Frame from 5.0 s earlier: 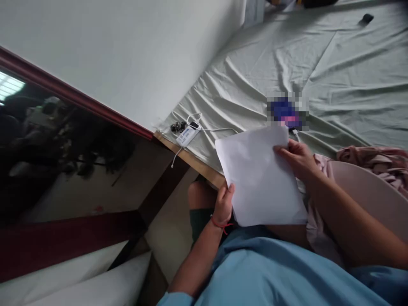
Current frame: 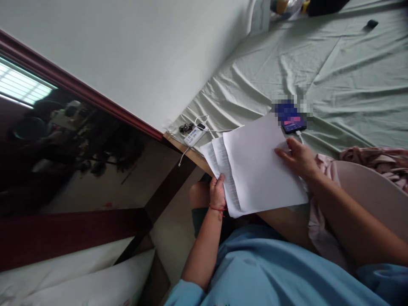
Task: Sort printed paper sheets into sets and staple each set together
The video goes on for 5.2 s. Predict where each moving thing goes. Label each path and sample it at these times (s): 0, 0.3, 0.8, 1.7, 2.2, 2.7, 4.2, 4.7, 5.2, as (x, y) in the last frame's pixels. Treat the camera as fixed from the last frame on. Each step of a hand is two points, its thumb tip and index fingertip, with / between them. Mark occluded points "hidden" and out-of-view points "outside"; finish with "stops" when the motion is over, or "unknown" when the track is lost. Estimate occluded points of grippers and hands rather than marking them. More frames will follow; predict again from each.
white paper sheet with blank side: (265, 164) (266, 174) (266, 176) (293, 141) (300, 142) (266, 157) (308, 144) (293, 149) (280, 154)
right hand: (276, 151)/(285, 152) (274, 154)/(279, 154) (275, 152)/(276, 151) (306, 136)/(298, 137) (308, 136)/(310, 142) (282, 146)/(287, 148) (302, 137)/(301, 137) unknown

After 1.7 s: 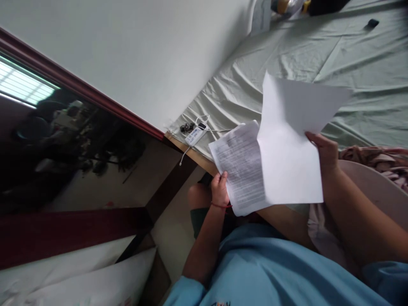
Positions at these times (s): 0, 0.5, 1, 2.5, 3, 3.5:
white paper sheet with blank side: (293, 140) (300, 140) (267, 156) (308, 143) (293, 148) (280, 153)
right hand: (306, 135)/(298, 136) (308, 135)/(310, 141) (282, 145)/(287, 147) (302, 136)/(301, 136) unknown

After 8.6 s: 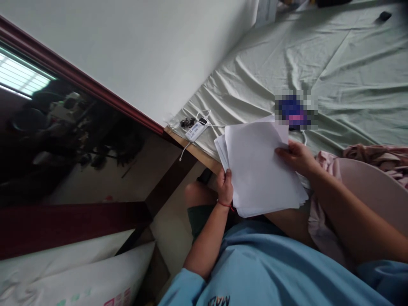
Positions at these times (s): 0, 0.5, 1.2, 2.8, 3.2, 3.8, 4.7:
stack of printed paper sheets: (261, 169) (262, 169) (253, 177) (250, 167) (262, 145) (241, 159) (272, 185)
white paper sheet with blank side: (263, 167) (265, 166) hidden (250, 172) (262, 145) (241, 159) (272, 185)
left hand: (229, 169)/(233, 169) (229, 169)/(232, 170) (228, 169)/(232, 169) (226, 171)/(222, 162) unknown

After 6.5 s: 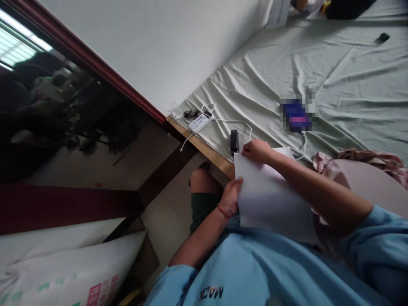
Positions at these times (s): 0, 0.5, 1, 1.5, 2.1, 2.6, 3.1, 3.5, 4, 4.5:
stack of printed paper sheets: (273, 194) (266, 191) (261, 190) (260, 189) (261, 184) (258, 172) (263, 172) (257, 164) (265, 158) (267, 159)
left hand: (244, 177)/(249, 181) (239, 176)/(240, 181) (238, 175)/(239, 181) (237, 174)/(240, 180) (234, 184)/(238, 180) (242, 180)/(242, 174) (252, 185)/(250, 180) (247, 177)/(244, 174) (249, 177)/(248, 175) (249, 185)/(245, 196)
right hand: (243, 152)/(243, 155) (240, 151)/(240, 152) (240, 145)/(235, 144) (242, 151)/(231, 150) (279, 141)/(284, 127) (274, 156)/(273, 161) (275, 162)/(274, 165) (279, 155)/(277, 157) (287, 150)/(285, 153) (291, 147)/(286, 150)

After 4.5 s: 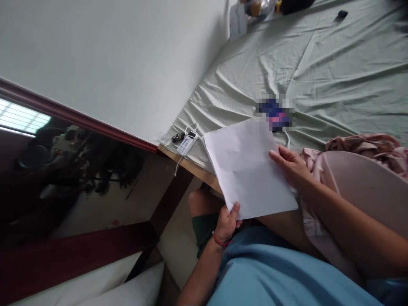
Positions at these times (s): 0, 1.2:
stack of printed paper sheets: (251, 169) (257, 181)
left hand: (239, 201)/(241, 212) (246, 214)/(252, 216)

